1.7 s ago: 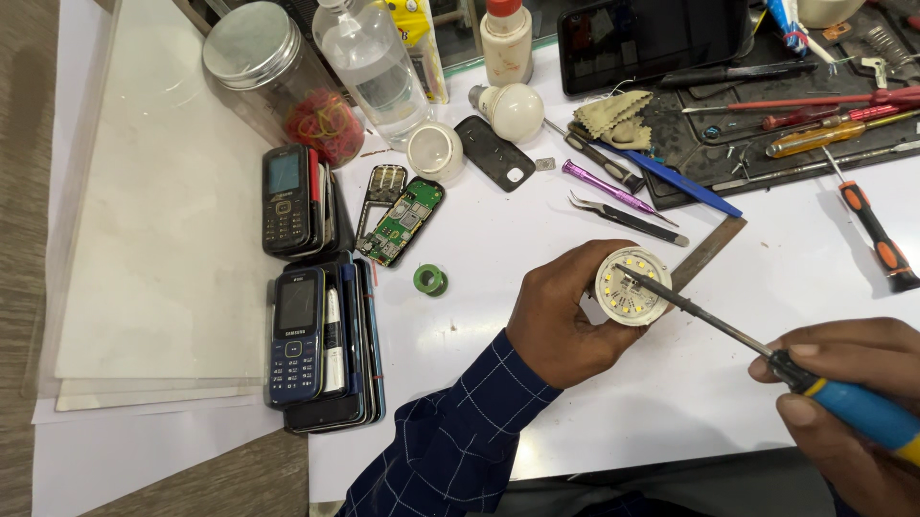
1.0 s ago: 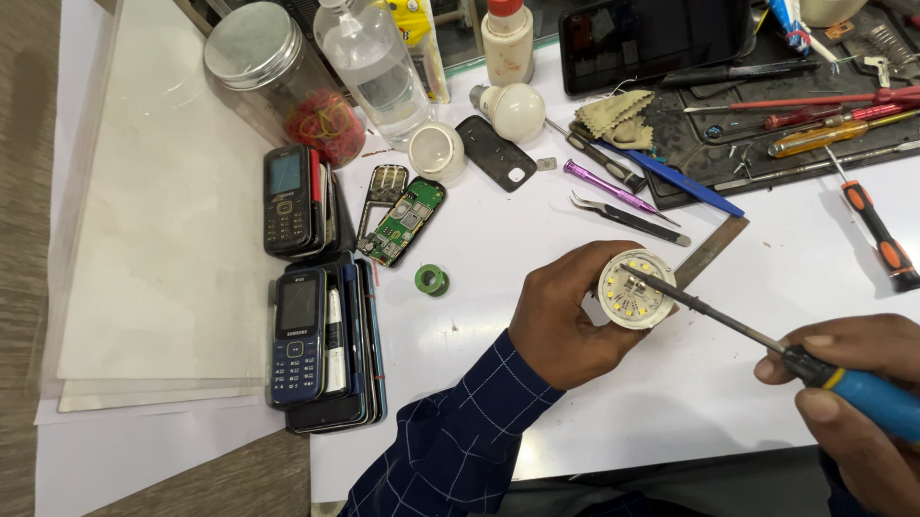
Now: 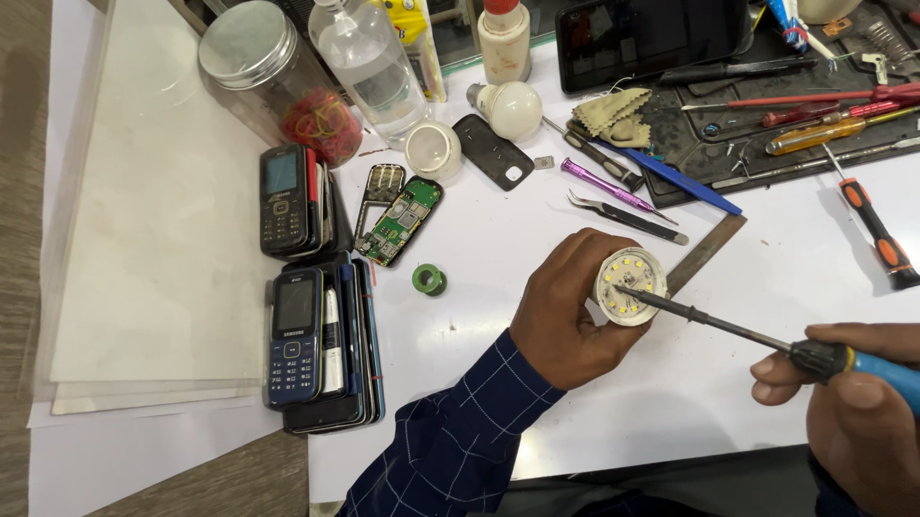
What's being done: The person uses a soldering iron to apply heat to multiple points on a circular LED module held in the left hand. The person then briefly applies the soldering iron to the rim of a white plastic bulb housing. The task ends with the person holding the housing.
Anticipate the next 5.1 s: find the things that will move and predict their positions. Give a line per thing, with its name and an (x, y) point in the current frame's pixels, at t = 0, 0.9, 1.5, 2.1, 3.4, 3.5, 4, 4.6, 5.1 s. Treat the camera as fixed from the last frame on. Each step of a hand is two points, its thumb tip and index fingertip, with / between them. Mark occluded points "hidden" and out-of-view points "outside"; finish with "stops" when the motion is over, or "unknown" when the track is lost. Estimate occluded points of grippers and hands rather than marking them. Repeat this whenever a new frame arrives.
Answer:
blue and yellow soldering iron: (819, 358) (809, 349) (792, 339) (810, 351) (880, 324) (874, 329) (850, 356) (834, 337) (799, 298)
round LED module with white bulb housing: (630, 286) (629, 282) (629, 283) (627, 279) (672, 270) (662, 283) (616, 303) (635, 289) (626, 305)
left hand: (649, 315)/(640, 255) (655, 310)/(637, 248) (660, 308)/(632, 251) (651, 317)/(625, 240) (661, 314)/(665, 243) (660, 325)/(660, 247) (675, 314)/(643, 283) (666, 324)/(658, 238) (680, 314)/(642, 285)
right hand: (852, 373)/(828, 333) (858, 360)/(819, 323) (841, 344)/(795, 338) (851, 355)/(807, 341) outside/(883, 317) outside/(879, 322) (893, 368)/(867, 347) (891, 342)/(855, 330) (843, 284)/(810, 299)

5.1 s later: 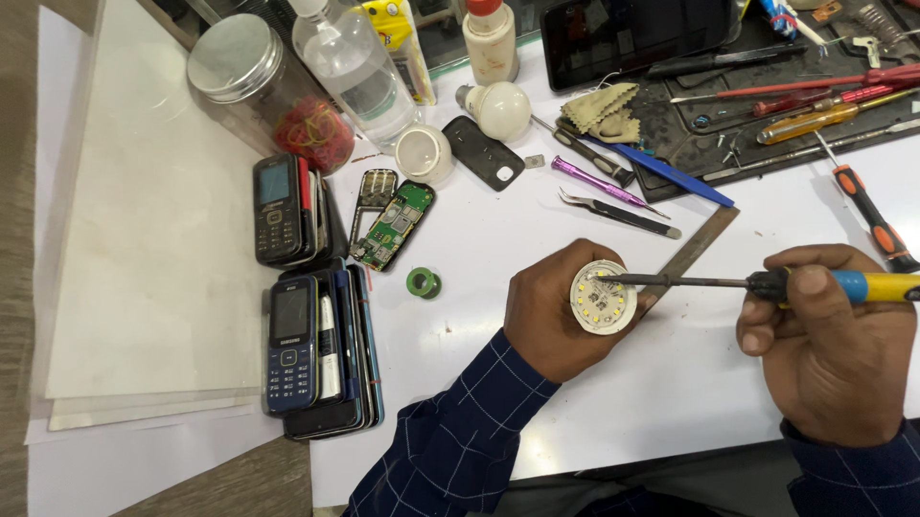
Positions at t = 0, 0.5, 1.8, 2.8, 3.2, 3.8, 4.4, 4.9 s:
blue and yellow soldering iron: (770, 284) (767, 283) (770, 286) (773, 299) (771, 300) (768, 302) (759, 322) (756, 331)
left hand: (654, 303)/(618, 277) (653, 303)/(629, 294) (638, 324)/(629, 307) (660, 309)/(645, 279) (657, 312)/(636, 283) (660, 309)/(633, 298) (667, 295)/(634, 296) (662, 296)/(632, 299)
right hand: (809, 270)/(782, 285) (806, 264)/(775, 295) (805, 266)/(785, 296) (814, 280)/(794, 318) (815, 280)/(794, 318) (804, 287)/(787, 313) (791, 310)/(781, 322) (782, 325)/(786, 335)

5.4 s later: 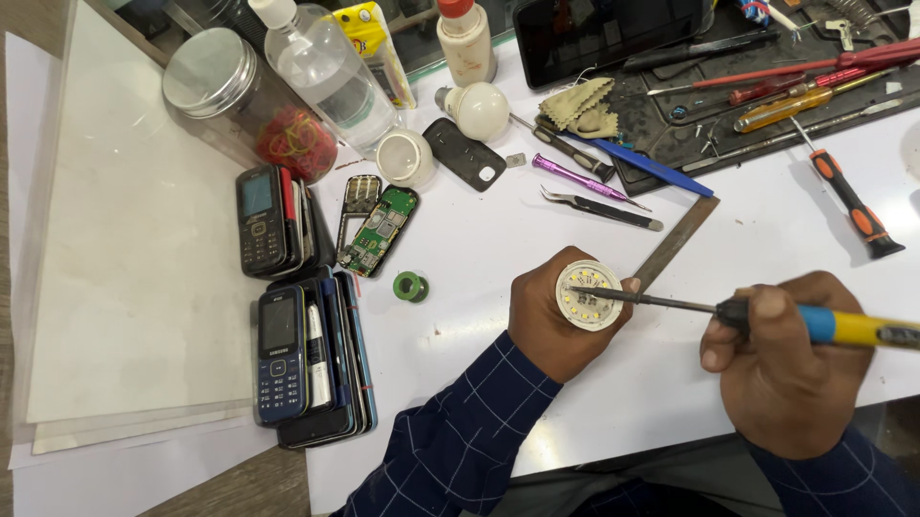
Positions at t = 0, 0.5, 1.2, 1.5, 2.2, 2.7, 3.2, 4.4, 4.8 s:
blue and yellow soldering iron: (736, 312) (739, 303) (734, 304) (755, 308) (756, 318) outside outside (741, 236) (812, 249)
round LED module with white bulb housing: (589, 294) (593, 289) (590, 293) (593, 304) (600, 306) (620, 214) (596, 142) (651, 290) (681, 299)
left hand: (641, 292)/(610, 293) (642, 289)/(605, 273) (637, 288)/(607, 280) (632, 316)/(617, 295) (635, 319)/(607, 280) (727, 242)/(625, 197) (657, 156)/(606, 119) (669, 323)/(620, 267) (694, 329)/(662, 266)
right hand: (766, 294)/(760, 325) (783, 274)/(747, 305) (769, 284)/(749, 309) (786, 302)/(773, 309) (780, 328)/(772, 303) outside outside (701, 324)/(736, 248) (787, 319)/(818, 248)

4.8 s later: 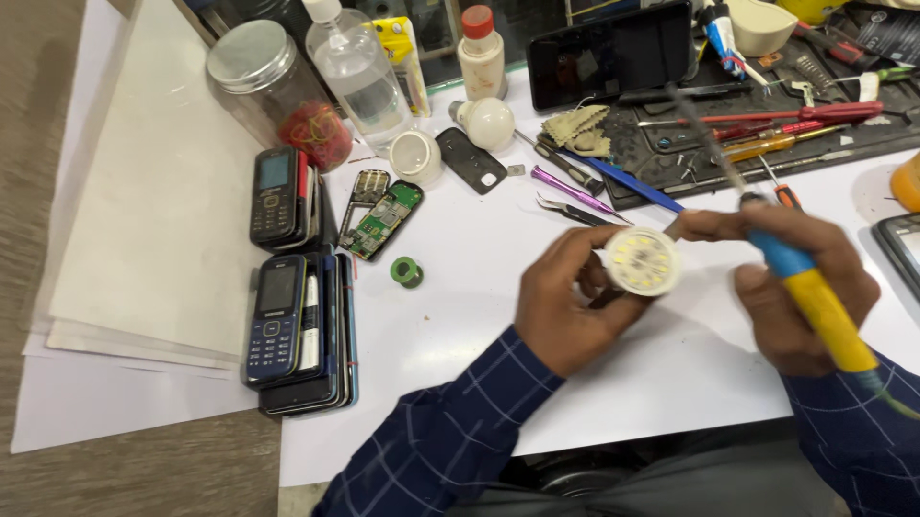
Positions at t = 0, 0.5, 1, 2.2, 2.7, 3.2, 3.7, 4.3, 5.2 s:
blue and yellow soldering iron: (756, 213) (775, 301) (753, 312) (743, 294) (718, 316) (709, 320) (714, 320) stops
round LED module with white bulb housing: (641, 263) (569, 266) stops
left hand: (651, 293)/(626, 231) (582, 297)/(567, 248) (570, 293)/(554, 236) (568, 289)/(560, 231) stops
right hand: (732, 278)/(762, 212) (809, 324)/(792, 291) (773, 292)/(763, 283) (739, 304)/(769, 275) (717, 334)/(728, 296) (710, 335)/(720, 297) (713, 335)/(721, 301) (716, 336)/(721, 301) (726, 332)/(733, 297)

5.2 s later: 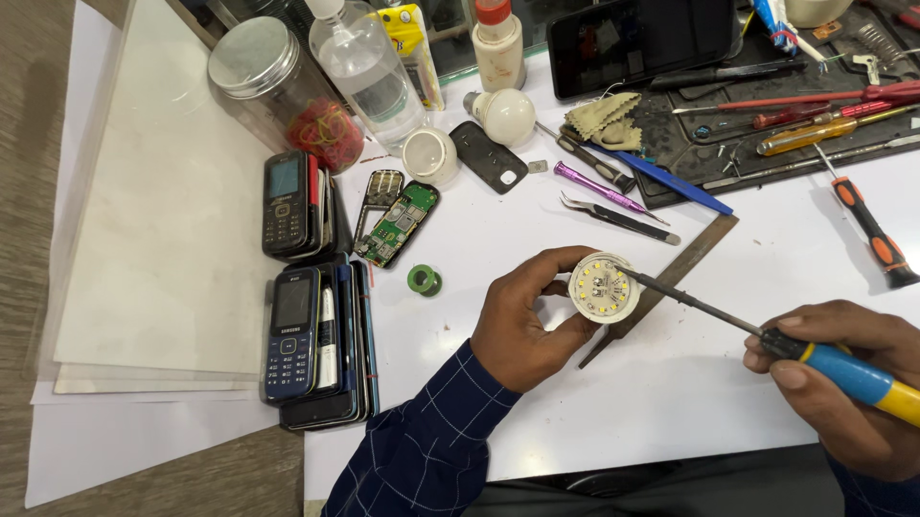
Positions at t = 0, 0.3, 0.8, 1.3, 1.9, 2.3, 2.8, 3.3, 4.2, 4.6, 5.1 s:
right hand: (790, 359)/(799, 318) (774, 360)/(781, 323) (779, 364)/(779, 329) (778, 362)/(780, 324) (770, 367)/(768, 325) (778, 364)/(785, 320) (773, 367)/(768, 332) (774, 366)/(773, 327) (772, 365)/(768, 329) (776, 362)/(774, 323) (778, 356)/(780, 319)

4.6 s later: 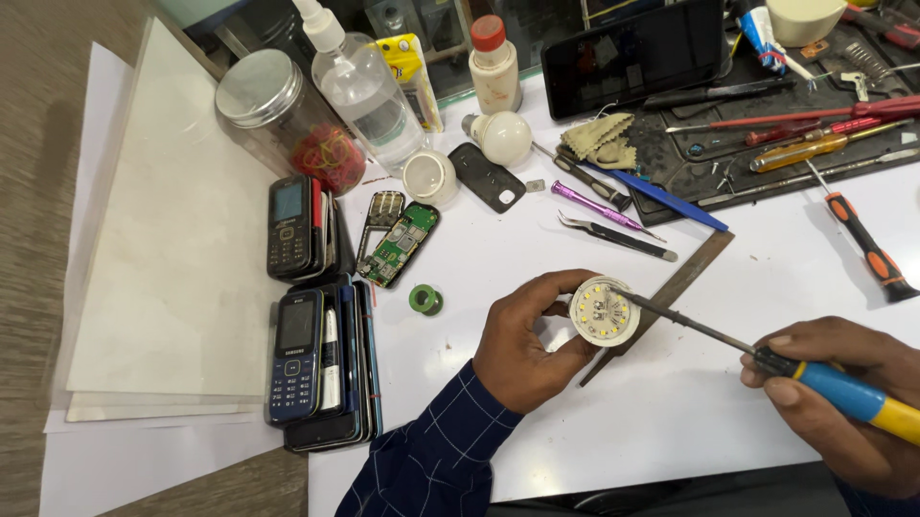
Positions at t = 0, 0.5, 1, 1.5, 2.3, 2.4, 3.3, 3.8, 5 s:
blue and yellow soldering iron: (776, 362) (773, 363) (769, 365) (774, 362) (789, 356) (789, 355) (789, 360) (782, 374) (812, 360)
right hand: (779, 380)/(775, 341) (780, 375)/(781, 337) (779, 381)/(777, 343) (789, 375)/(789, 339) (812, 361)/(799, 339) (815, 358)/(803, 336) (805, 375)/(797, 336) (790, 384)/(785, 353) (794, 373)/(798, 332)

